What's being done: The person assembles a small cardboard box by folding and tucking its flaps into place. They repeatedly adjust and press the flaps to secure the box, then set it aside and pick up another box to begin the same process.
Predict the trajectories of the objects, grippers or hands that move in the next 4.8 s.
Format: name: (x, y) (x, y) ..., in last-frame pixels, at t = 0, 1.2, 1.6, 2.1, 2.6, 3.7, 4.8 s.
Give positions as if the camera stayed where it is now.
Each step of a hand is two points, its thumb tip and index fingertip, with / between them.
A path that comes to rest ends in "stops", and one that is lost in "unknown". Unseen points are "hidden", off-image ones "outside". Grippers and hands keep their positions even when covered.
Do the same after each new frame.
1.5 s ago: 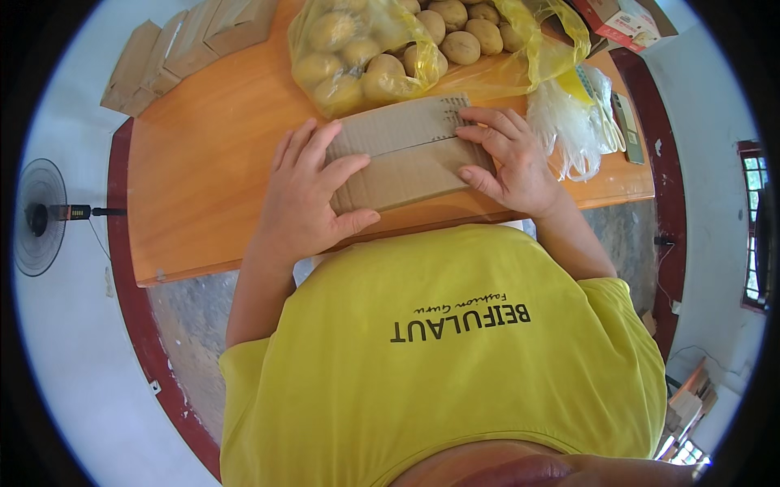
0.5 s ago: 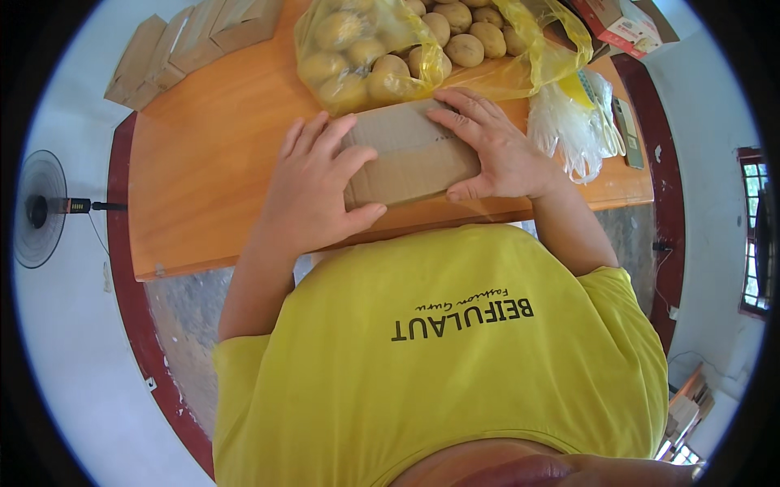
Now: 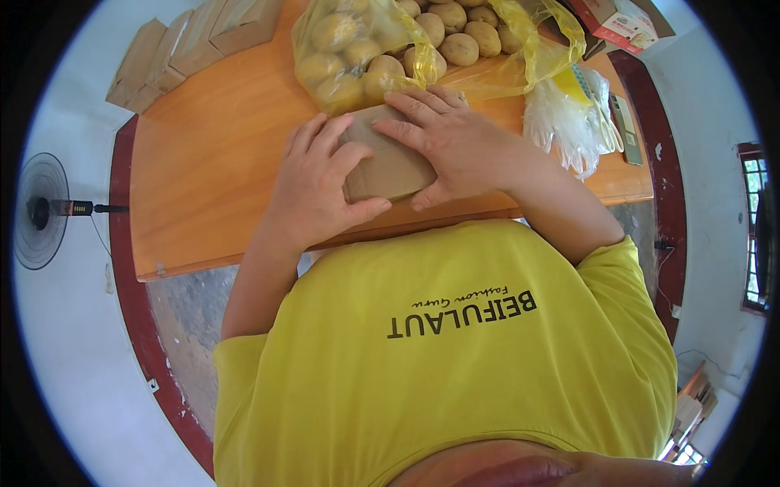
small brown cardboard box: (396, 156) (378, 162) (376, 164) (377, 164) (377, 164) (376, 164) (380, 179)
strip of clear packing tape: hidden hidden (299, 175) (298, 174) (273, 192) (232, 168) (361, 141)
left hand: (373, 200)/(362, 152) (323, 215)/(312, 166) (273, 170)/(284, 132) (280, 174)/(299, 128) (231, 214)/(225, 210) (150, 156)/(167, 194) (358, 112)/(367, 137)
right hand: (420, 193)/(386, 118) (399, 197)/(352, 131) (398, 198)/(352, 134) (398, 198)/(352, 134) (397, 200)/(353, 135) (398, 197)/(353, 133) (393, 201)/(364, 133)

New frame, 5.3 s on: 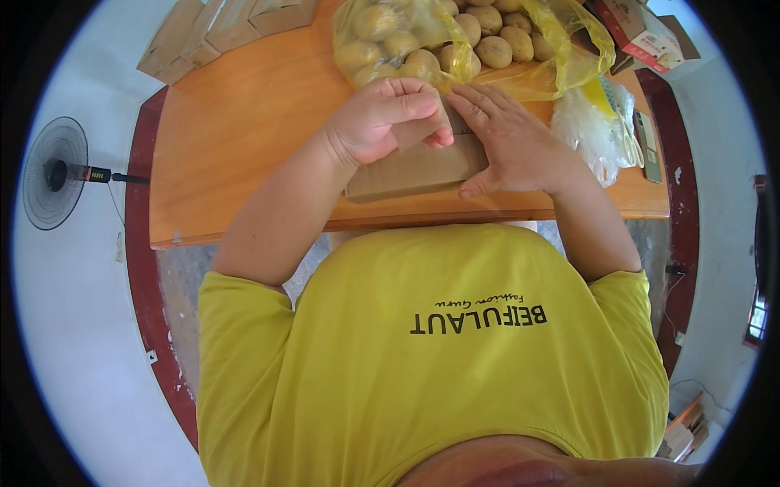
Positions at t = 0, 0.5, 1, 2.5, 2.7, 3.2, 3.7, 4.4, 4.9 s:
small brown cardboard box: (427, 161) (430, 157) (421, 162) (431, 142) (433, 143) (452, 145) (455, 149) (370, 152) (371, 155)
strip of clear packing tape: (414, 131) (418, 128) (442, 122) (458, 129) (455, 131) (471, 134) (477, 138) (484, 144) (488, 143)
left hand: (430, 98)/(431, 119) (432, 95)/(432, 115) (446, 95)/(455, 119) (413, 179)/(420, 94) (411, 183)/(421, 96) (451, 183)/(463, 91) (461, 185)/(466, 98) (465, 192)/(473, 106) (473, 186)/(478, 113)
right hand: (458, 188)/(455, 94) (457, 185)/(453, 92) (437, 171)/(444, 114) (496, 122)/(496, 127) (499, 125)/(499, 134) (502, 127)/(499, 131) (502, 128)/(496, 135) (501, 131)/(499, 145) (506, 127)/(503, 143)

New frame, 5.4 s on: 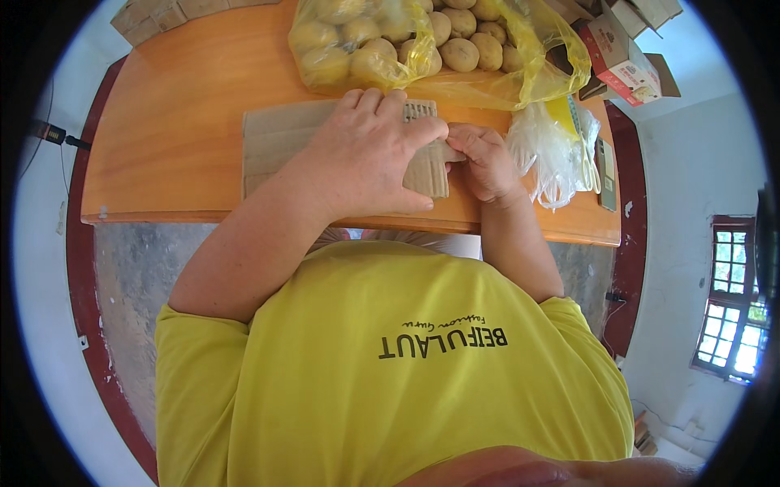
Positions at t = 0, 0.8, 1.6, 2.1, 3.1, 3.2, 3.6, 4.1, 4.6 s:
small brown cardboard box: (299, 140) (305, 142) (347, 154) (350, 149) (371, 146) (368, 151) (366, 152) stops
strip of clear packing tape: (447, 150) (439, 142) (356, 134) (357, 126) (400, 117) (394, 124) (393, 130) stops
left hand: (410, 195)/(433, 129) (413, 197)/(434, 156) (263, 127)/(253, 78) (248, 143)/(251, 114) (262, 156)/(285, 101) (262, 159)/(283, 98) (264, 137)/(285, 96) (269, 134)/(287, 91) (259, 111)/(286, 97)
right hand: (452, 132)/(440, 145) (439, 139)/(433, 146) (432, 140)/(435, 152) (444, 137)/(438, 147) (462, 140)/(454, 146) stops

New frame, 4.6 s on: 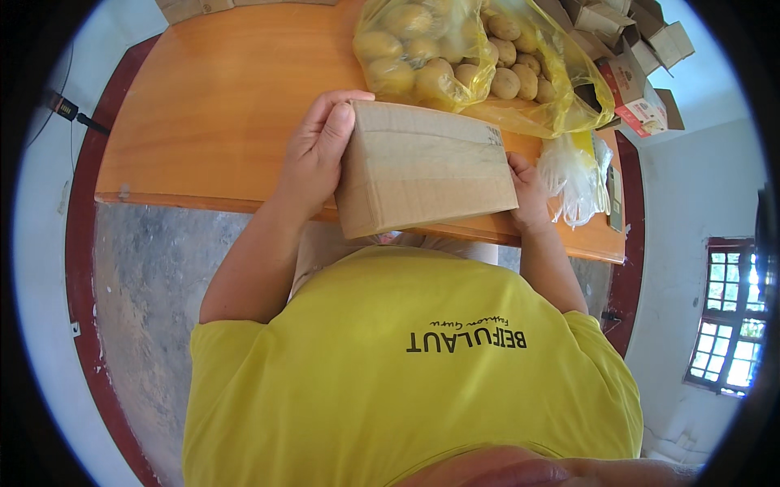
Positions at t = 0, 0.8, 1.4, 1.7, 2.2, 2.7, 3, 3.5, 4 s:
strip of clear packing tape: (435, 149) (438, 148) (441, 138) (443, 135) (442, 137) (440, 137) (438, 136) (415, 141) (408, 143)
left hand: (348, 108)/(369, 100) (375, 193)/(362, 90) (371, 162)/(350, 102) (357, 162)/(347, 97) (341, 179)/(349, 109) (332, 158)/(347, 110) (329, 146)/(343, 110) (321, 144)/(329, 111) (358, 190)/(332, 124)

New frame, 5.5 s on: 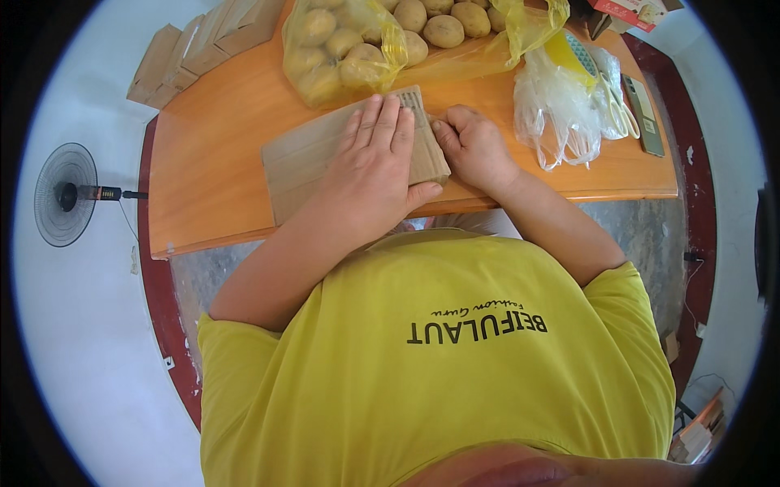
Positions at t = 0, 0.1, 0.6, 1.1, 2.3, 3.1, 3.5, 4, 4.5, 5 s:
small brown cardboard box: (341, 156) (342, 156) (349, 154) (352, 151) (358, 154) (369, 154) (363, 157) stops
strip of clear packing tape: (319, 146) (320, 147) (338, 137) (351, 134) (361, 136) stops
left hand: (427, 182)/(401, 110) (431, 181)/(407, 108) (429, 187)/(439, 131) (389, 208)/(407, 163) (326, 221)/(323, 182) (295, 213)/(273, 184) (296, 180)/(268, 142) (274, 181)/(269, 140) (277, 151)/(285, 135) (286, 159)/(285, 135)

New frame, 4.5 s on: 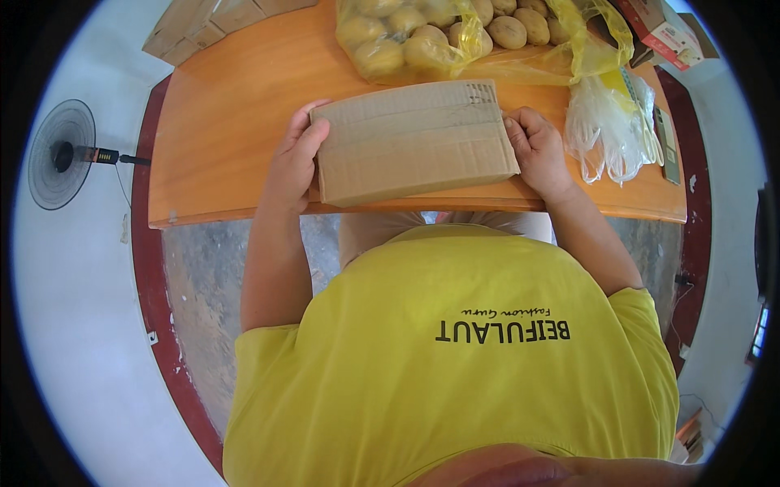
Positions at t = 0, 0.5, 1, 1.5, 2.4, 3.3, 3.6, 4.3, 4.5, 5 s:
small brown cardboard box: (416, 140) (414, 140) (417, 139) (418, 142) (419, 154) (420, 151) (420, 158) (418, 161) (417, 160) (425, 143)
strip of clear packing tape: (412, 122) (410, 121) (412, 119) (429, 117) hidden hidden hidden hidden hidden (447, 115)
left hand: (323, 120)/(330, 104) (335, 129)/(330, 104) (361, 131)/(335, 87) (421, 120)/(381, 92) (486, 114)/(439, 83) (502, 98)/(467, 80) (507, 122)/(486, 76) (502, 128)/(479, 67) (484, 127)/(463, 65) (435, 140)/(421, 72)

